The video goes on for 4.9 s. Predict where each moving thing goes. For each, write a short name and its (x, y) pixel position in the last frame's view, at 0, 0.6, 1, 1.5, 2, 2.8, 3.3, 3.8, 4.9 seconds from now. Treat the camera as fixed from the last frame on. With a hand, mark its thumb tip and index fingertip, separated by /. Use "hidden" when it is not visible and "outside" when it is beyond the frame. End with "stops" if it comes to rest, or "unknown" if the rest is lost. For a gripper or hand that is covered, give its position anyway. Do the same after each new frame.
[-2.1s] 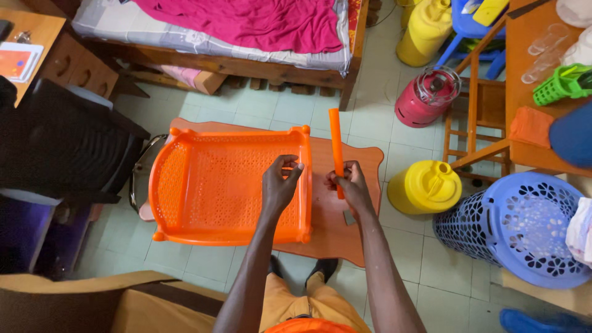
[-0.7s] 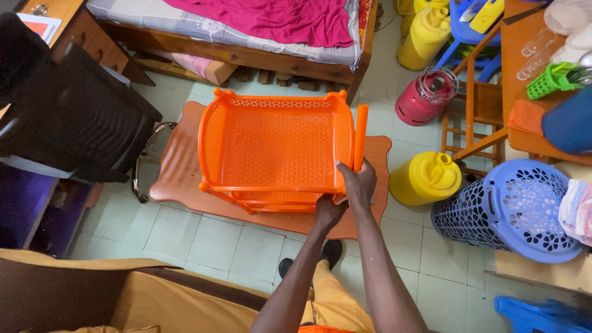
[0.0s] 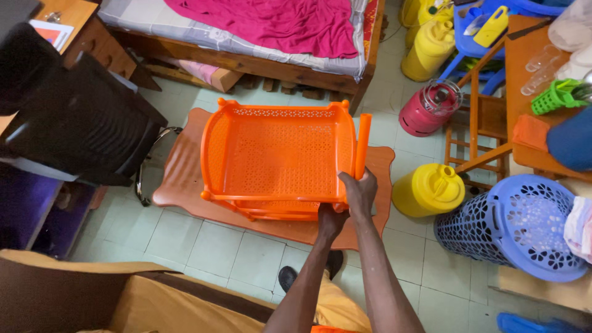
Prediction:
orange perforated plastic tray: (278, 155) (285, 162) (291, 164) (295, 163) (291, 149) (296, 136) (288, 137) (285, 133) (298, 129)
orange plastic tiered rack: (278, 211) (279, 216) (277, 221) (287, 221) (289, 205) (280, 194) stops
orange plastic tube: (363, 148) (263, 140) (196, 154) (190, 162) (200, 160) (223, 165) (224, 164) (227, 171) (249, 143)
left hand: (348, 206)/(339, 193) (247, 206)/(242, 209) (220, 202)/(217, 196) (225, 205)/(225, 201) (229, 207)/(229, 190) (245, 175)/(252, 172) (229, 197)/(224, 194) (233, 198)/(232, 199) (224, 197)/(226, 201)
right hand: (340, 171)/(344, 169) (270, 160)/(279, 157) (200, 176)/(227, 170) (210, 176)/(226, 175) (224, 177)/(235, 173) (245, 173)/(253, 174) (252, 176)/(254, 174) (252, 181)/(255, 178) (266, 167)/(263, 142)

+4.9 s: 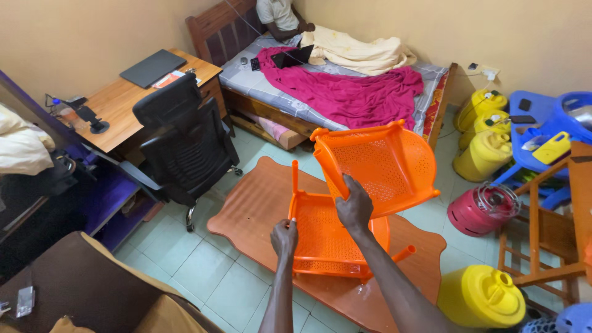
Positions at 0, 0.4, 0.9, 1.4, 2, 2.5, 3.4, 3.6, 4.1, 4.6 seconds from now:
orange perforated plastic tray: (377, 171) (363, 166) (383, 166) (418, 168) (459, 193) (424, 211) (382, 234) (381, 233) (377, 239) (377, 239)
orange plastic tube: (333, 174) (314, 185) (304, 218) (503, 203) (518, 216) (459, 219) (411, 239) (414, 242) (399, 255) (405, 242)
left hand: (292, 218)/(290, 224) (321, 196)/(316, 185) (329, 204)/(327, 202) (379, 206)/(363, 194) (450, 227)/(427, 217) (391, 237)/(368, 251) (338, 220)/(319, 224) (348, 234)/(329, 239) (374, 248)/(361, 251) (391, 253)/(384, 255)
right hand: (342, 197)/(345, 176) (332, 204)/(333, 183) (334, 227)/(333, 216) (470, 211)/(480, 215) (505, 228)/(512, 224) (461, 229)/(466, 221) (411, 246)/(417, 240) (412, 246)/(418, 243) (399, 258)/(406, 259) (411, 243)/(413, 248)

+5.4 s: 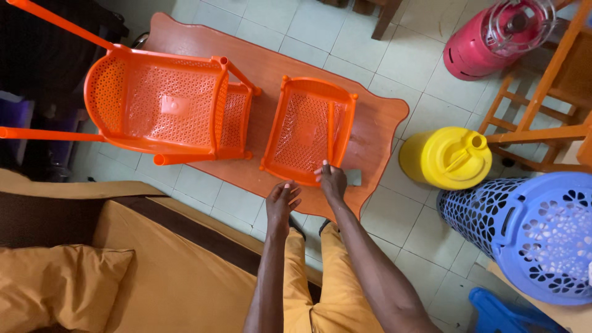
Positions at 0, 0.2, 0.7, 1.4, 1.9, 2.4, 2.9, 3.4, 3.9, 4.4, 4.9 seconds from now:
orange plastic tiered rack: (166, 105) (166, 105) (166, 105) (166, 105) (164, 117) (118, 134) (51, 129) (82, 117) (103, 114) (142, 103) (142, 103)
orange plastic tube: (330, 134) (298, 125) stops
orange plastic tube: (183, 158) (183, 158) (183, 158) (187, 182) (189, 189) (137, 172) (67, 146) (11, 153) outside (10, 100) (30, 27)
orange plastic tube: (50, 135) (50, 135) (50, 135) (50, 135) (50, 135) (50, 135) (50, 135) (43, 148) (18, 152) (45, 106) (53, 31)
left hand: (286, 185)/(291, 182) (283, 186)/(289, 182) (221, 199)/(216, 204) (193, 181)/(199, 180) (219, 165)/(224, 170) (185, 168)/(193, 170) (98, 165)/(106, 165) (69, 143)/(87, 135) (66, 143)/(78, 142) (39, 122)/(51, 123) (49, 75)/(52, 71)
right hand: (324, 162)/(321, 168) (316, 179)/(315, 164) (251, 184)/(249, 178) (163, 192)/(173, 189) (164, 189)/(180, 199) (114, 187)/(117, 181) (36, 155)/(59, 161) outside outside outside outside

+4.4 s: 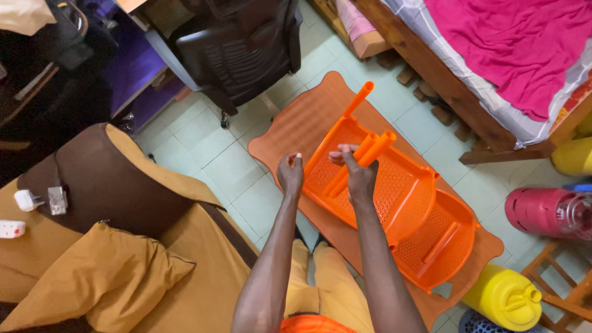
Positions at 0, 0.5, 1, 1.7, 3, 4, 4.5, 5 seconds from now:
orange plastic tiered rack: (375, 180) (375, 180) (374, 178) (372, 187) (372, 187) (372, 187) (372, 187) (357, 182)
orange plastic tube: (366, 159) (394, 114) (373, 95) (375, 114) (458, 251) (435, 246) stops
orange plastic tube: (352, 162) (382, 116) (365, 99) (364, 115) (445, 241) (426, 233) stops
orange plastic tube: (358, 100) (358, 100) (357, 105) (354, 134) (444, 248) (423, 236) (414, 232) (414, 232)
left hand: (299, 154)/(297, 156) (329, 124)/(326, 120) (342, 117)/(342, 111) (349, 107)/(353, 109) (453, 277)/(449, 247) (438, 241)/(435, 244) (367, 219)/(372, 221) (373, 251)/(374, 249)
right hand: (346, 148)/(344, 144) (375, 103)/(382, 92) (354, 90)/(360, 85) (366, 97)/(370, 90) (467, 271)/(464, 264) (438, 246)/(434, 242) (411, 233)/(408, 232) (391, 243)/(392, 247)

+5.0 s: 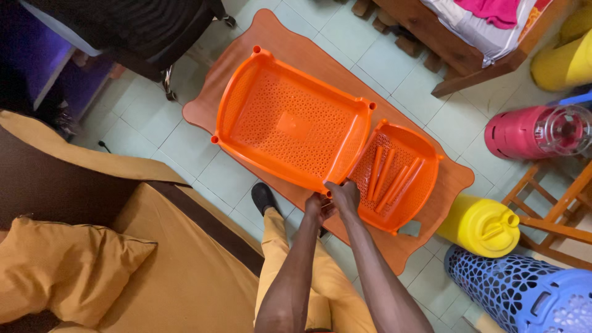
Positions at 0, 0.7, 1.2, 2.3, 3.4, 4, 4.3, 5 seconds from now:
orange plastic tiered rack: (292, 125) (293, 127) (296, 135) (275, 134) (257, 143) (256, 149) (258, 155) (262, 150)
left hand: (323, 195)/(324, 193) (309, 179)/(322, 172) (315, 178)/(326, 174) (255, 189)/(271, 202) (342, 117)/(331, 117) (337, 138)/(331, 139) (339, 138)/(334, 138) (345, 119)/(337, 120)
right hand: (325, 182)/(329, 186) (322, 188)/(325, 181) (323, 199)/(325, 194) (344, 166)/(335, 175) (341, 100)/(343, 114) (340, 107)/(344, 121) (341, 111)/(344, 126) (350, 115)/(360, 126)

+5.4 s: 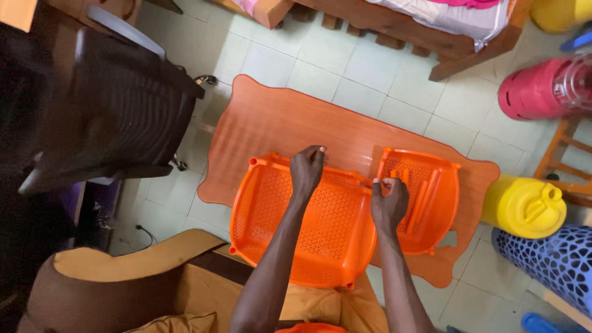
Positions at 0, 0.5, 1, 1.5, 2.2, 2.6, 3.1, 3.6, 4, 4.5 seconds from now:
orange plastic tiered rack: (303, 224) (303, 224) (303, 224) (307, 206) (290, 191) (279, 192) (287, 207) (276, 224) (275, 227) (260, 225)
left hand: (322, 147)/(323, 148) (273, 196)/(271, 196) (206, 172)/(210, 178) (260, 134)/(262, 146) (248, 128)/(258, 137) (241, 173)/(245, 176) (242, 209)/(248, 207) (235, 203)/(237, 199) (234, 198)/(240, 190) (226, 194)/(234, 186)
right hand: (375, 178)/(383, 181) (323, 191)/(327, 189) (268, 167)/(269, 166) (228, 145)/(247, 143) (231, 132)/(246, 136) (238, 122)/(249, 123) (237, 238)/(228, 229) (230, 242)/(217, 230) (222, 236)/(217, 224) (205, 239)/(201, 229)

